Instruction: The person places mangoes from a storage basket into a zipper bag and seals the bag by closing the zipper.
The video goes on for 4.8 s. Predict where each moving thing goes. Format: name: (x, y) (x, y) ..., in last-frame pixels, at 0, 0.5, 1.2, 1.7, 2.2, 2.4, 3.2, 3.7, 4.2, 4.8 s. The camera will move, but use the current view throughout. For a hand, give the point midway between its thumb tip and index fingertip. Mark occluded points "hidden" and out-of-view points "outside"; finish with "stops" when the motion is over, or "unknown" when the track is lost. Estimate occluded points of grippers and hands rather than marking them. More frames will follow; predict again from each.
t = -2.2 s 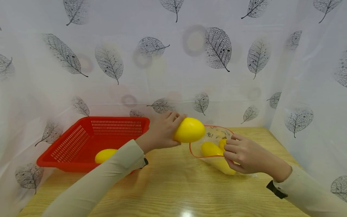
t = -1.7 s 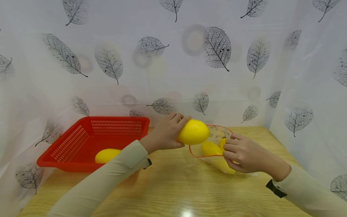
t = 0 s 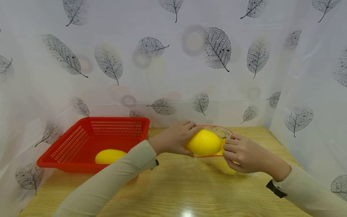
yellow mango: (203, 143) (204, 146) (202, 147) (203, 145) (205, 143) (206, 143) (208, 137) (227, 148) (227, 152) (212, 151)
clear zipper bag with red seal: (219, 152) (218, 152) (218, 152) (217, 152) (218, 151) (218, 151) (218, 147) (220, 148) (220, 151) (211, 158)
left hand: (199, 143) (204, 142) (197, 141) (193, 136) (192, 128) (192, 127) (199, 110) (200, 111) (197, 113) (185, 122)
right hand: (226, 159) (226, 159) (226, 159) (226, 159) (226, 158) (226, 157) (243, 143) (252, 140) (246, 146) (212, 172)

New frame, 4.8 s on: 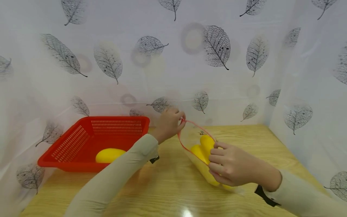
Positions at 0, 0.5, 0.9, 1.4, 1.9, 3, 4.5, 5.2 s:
left hand: (185, 121) (190, 123) (190, 123) (172, 129) (150, 135) (125, 140) (120, 150) (118, 154)
right hand: (212, 170) (210, 160) (215, 160) stops

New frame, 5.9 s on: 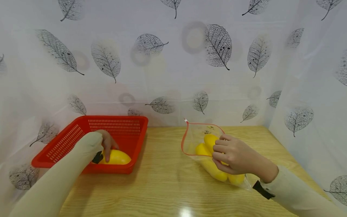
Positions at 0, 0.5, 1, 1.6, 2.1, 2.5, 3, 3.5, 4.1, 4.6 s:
yellow mango: (113, 157) (114, 156) (115, 154) (115, 153) (116, 151) (117, 149) (117, 149) (118, 148) (119, 146) (119, 144)
left hand: (113, 156) (114, 156) (114, 151) (115, 150) (115, 149) (117, 147) (116, 147) (118, 148) (118, 145) (118, 143)

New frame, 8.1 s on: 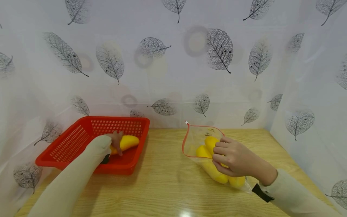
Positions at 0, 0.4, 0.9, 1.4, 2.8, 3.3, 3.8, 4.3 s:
yellow mango: (122, 144) (122, 144) (120, 141) (118, 136) (114, 128) (115, 127) (115, 124) (119, 123)
left hand: (122, 144) (123, 144) (121, 141) (120, 137) (117, 129) (117, 127) (116, 125) (119, 124)

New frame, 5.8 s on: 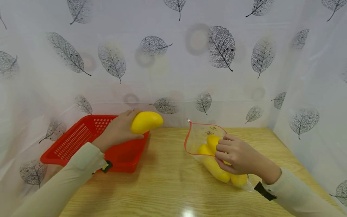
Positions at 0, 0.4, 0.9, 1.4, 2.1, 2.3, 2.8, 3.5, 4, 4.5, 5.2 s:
yellow mango: (145, 122) (150, 123) (157, 125) (164, 125) (171, 125) (173, 125) (180, 126) (188, 129) (193, 132) (195, 134) (199, 138)
left hand: (143, 123) (147, 125) (154, 127) (160, 127) (166, 127) (168, 127) (175, 128) (184, 131) (188, 133) (191, 134) (196, 138)

